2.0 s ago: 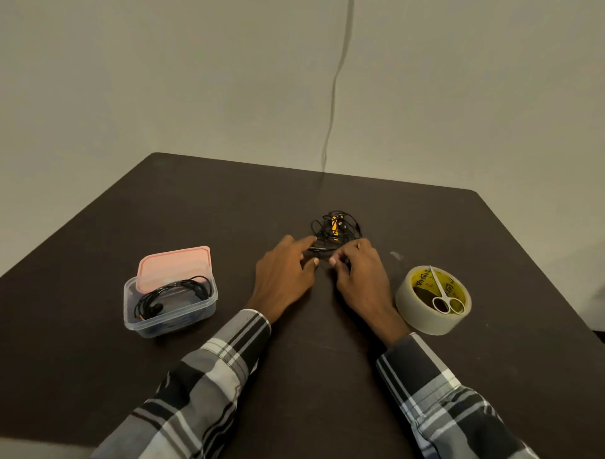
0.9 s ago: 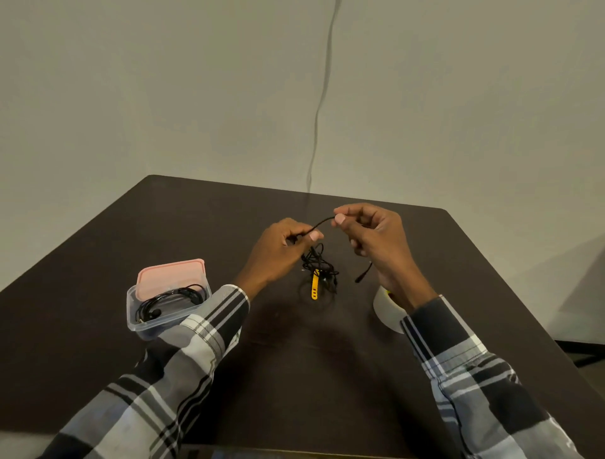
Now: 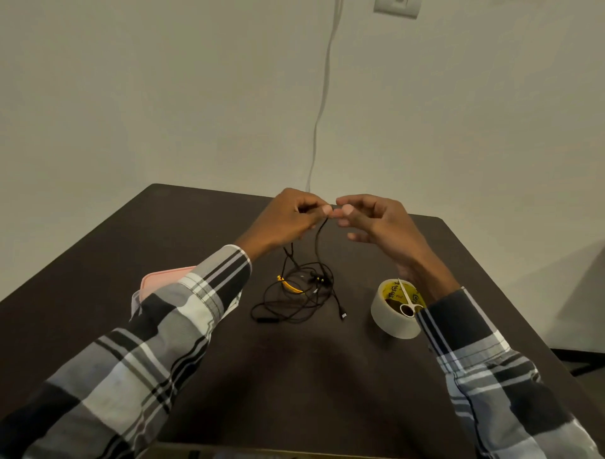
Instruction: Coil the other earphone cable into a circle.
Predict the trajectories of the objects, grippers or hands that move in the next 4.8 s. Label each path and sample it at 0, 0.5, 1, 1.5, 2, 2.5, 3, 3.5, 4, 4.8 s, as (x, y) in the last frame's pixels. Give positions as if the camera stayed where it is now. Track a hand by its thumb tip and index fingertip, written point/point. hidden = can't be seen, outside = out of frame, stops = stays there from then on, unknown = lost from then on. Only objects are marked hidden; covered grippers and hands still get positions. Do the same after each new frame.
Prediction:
black earphone cable with yellow tie: (302, 277) (298, 278) (300, 277) (301, 278) (290, 277) (296, 274) (300, 262) (299, 270) (299, 261) (280, 260)
left hand: (329, 208)/(334, 217) (305, 199)/(307, 216) (320, 210)/(322, 218) (304, 202)/(306, 204) (302, 192)/(300, 203) (313, 175)/(312, 194) (279, 177)/(282, 194) (301, 180)/(304, 190) (289, 164)/(296, 180) (304, 144)/(302, 163)
right hand: (345, 209)/(338, 203) (396, 175)/(391, 176) (335, 208)/(327, 194) (343, 216)/(341, 217) (350, 199)/(344, 180) (342, 178)/(328, 186) (387, 180)/(374, 182) (316, 214)/(305, 216) (329, 226)/(337, 226) (389, 112)/(379, 116)

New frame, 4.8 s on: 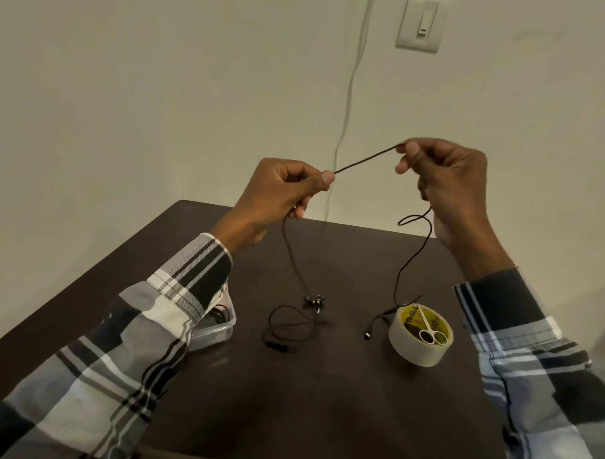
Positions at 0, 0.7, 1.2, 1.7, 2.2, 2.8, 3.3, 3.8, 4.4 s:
black earphone cable with yellow tie: (302, 279) (291, 301) (282, 300) (358, 166) (350, 262) (383, 165) (353, 258) (355, 172) (355, 191)
left hand: (330, 172)/(327, 188) (343, 175)/(342, 185) (322, 182)/(319, 193) (316, 190)/(317, 201) (340, 184)/(340, 200) (326, 200)/(329, 214) (341, 186)/(343, 202) (319, 216)/(323, 222) (289, 250)/(293, 249)
right hand: (411, 143)/(401, 147) (357, 179)/(345, 183) (370, 221)/(363, 201) (407, 145)/(399, 152) (338, 202)/(331, 198) (455, 111)/(433, 137) (336, 202)/(328, 203) (390, 141)/(378, 158) (391, 154)/(398, 169)

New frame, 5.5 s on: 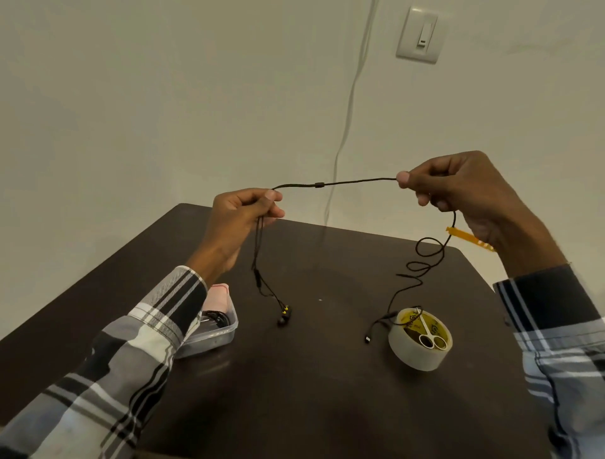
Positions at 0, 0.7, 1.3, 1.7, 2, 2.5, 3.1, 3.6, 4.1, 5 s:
black earphone cable with yellow tie: (340, 183) (346, 199) (353, 231) (356, 227) (354, 210) (360, 217) (337, 221) (341, 204) (324, 261) (314, 284)
left hand: (273, 193)/(281, 199) (316, 192)/(318, 194) (353, 222)/(356, 222) (334, 199)/(339, 205) (310, 171)/(317, 175) (284, 171)/(291, 171) (262, 183)/(268, 180) (254, 204)/(264, 208) (354, 212)/(358, 219) (356, 228)/(358, 220)
right hand: (399, 175)/(403, 187) (370, 199)/(373, 211) (347, 222)/(352, 232) (353, 234)/(350, 227) (363, 234)/(358, 233) (380, 224)/(363, 223) (374, 237)/(374, 248) (407, 186)/(402, 218) (351, 195)/(357, 231) (357, 222)/(358, 231)

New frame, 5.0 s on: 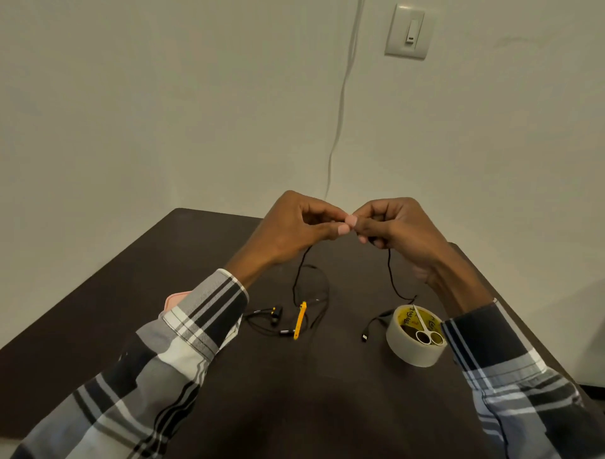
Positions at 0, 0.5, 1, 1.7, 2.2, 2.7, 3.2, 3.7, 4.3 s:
black earphone cable with yellow tie: (307, 284) (317, 305) (295, 314) (283, 314) (272, 330) (283, 334) (294, 335) (296, 341) (287, 335)
clear tape roll with small scissors: (416, 335) (416, 335) (416, 335) (416, 335) (416, 335) (416, 335) (416, 335) (402, 346) (413, 343)
left hand: (346, 227)/(349, 219) (321, 210)/(324, 212) (307, 207)/(313, 215) (294, 191)/(301, 212) (256, 192)/(268, 209) (285, 218)/(281, 202) (339, 236)/(339, 247) (333, 227)/(340, 236) (302, 217)/(310, 223)
right hand: (347, 220)/(349, 230) (363, 232)/(365, 226) (379, 193)/(371, 215) (366, 207)/(367, 212) (377, 208)/(375, 211) (359, 230)/(354, 224) (350, 269)/(352, 260) (371, 340)/(377, 306) (383, 331)/(382, 307)

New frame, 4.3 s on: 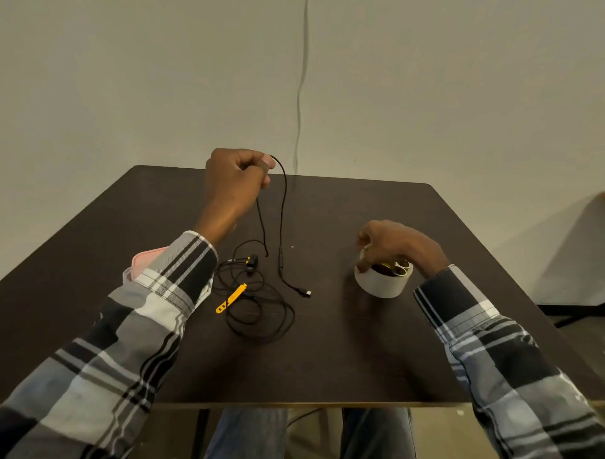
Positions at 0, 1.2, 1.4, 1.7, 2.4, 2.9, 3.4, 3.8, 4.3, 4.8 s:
clear tape roll with small scissors: (383, 274) (366, 262) stops
left hand: (265, 157)/(275, 162) (267, 123)/(279, 142) (286, 144)/(291, 178) (303, 164)/(306, 177) (308, 184)/(310, 194) (252, 116)/(278, 151) (282, 152)/(293, 177) (295, 173)/(302, 184) (293, 164)/(304, 166) (308, 167)/(319, 178)
right hand: (357, 269)/(356, 247) (329, 173)/(320, 180) (326, 167)/(317, 169) (316, 177)/(310, 173) (312, 182)/(305, 178) (319, 212)/(314, 208) (326, 197)/(316, 179) (328, 177)/(324, 170) (329, 169)/(314, 160) (319, 157)/(313, 148)

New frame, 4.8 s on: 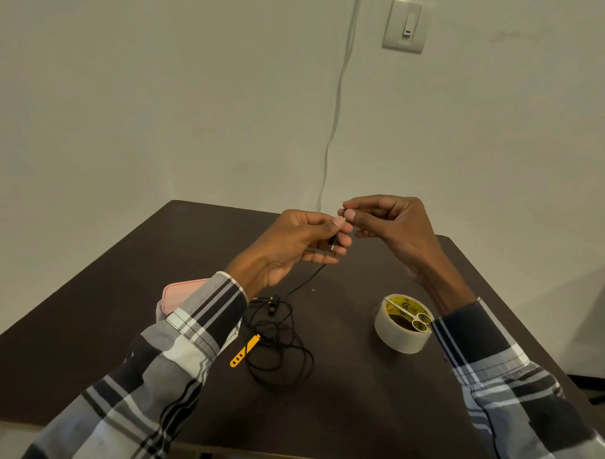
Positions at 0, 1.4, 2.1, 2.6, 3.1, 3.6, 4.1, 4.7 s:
black earphone cable with yellow tie: (279, 320) (286, 314) (297, 312) (294, 324) (341, 288) (314, 225) (321, 268) (324, 226)
left hand: (341, 222)/(349, 231) (312, 213)/(318, 221) (317, 207)/(327, 221) (312, 205)/(320, 209) (322, 246)/(331, 251) (310, 174)/(324, 185) (319, 234)/(312, 245) (312, 217)/(314, 229)
right hand: (351, 213)/(346, 204) (334, 229)/(323, 244) (334, 211)/(323, 218) (314, 249)/(309, 264) (342, 202)/(337, 217) (316, 226)/(308, 234) (329, 235)/(321, 246) (337, 233)/(341, 221)

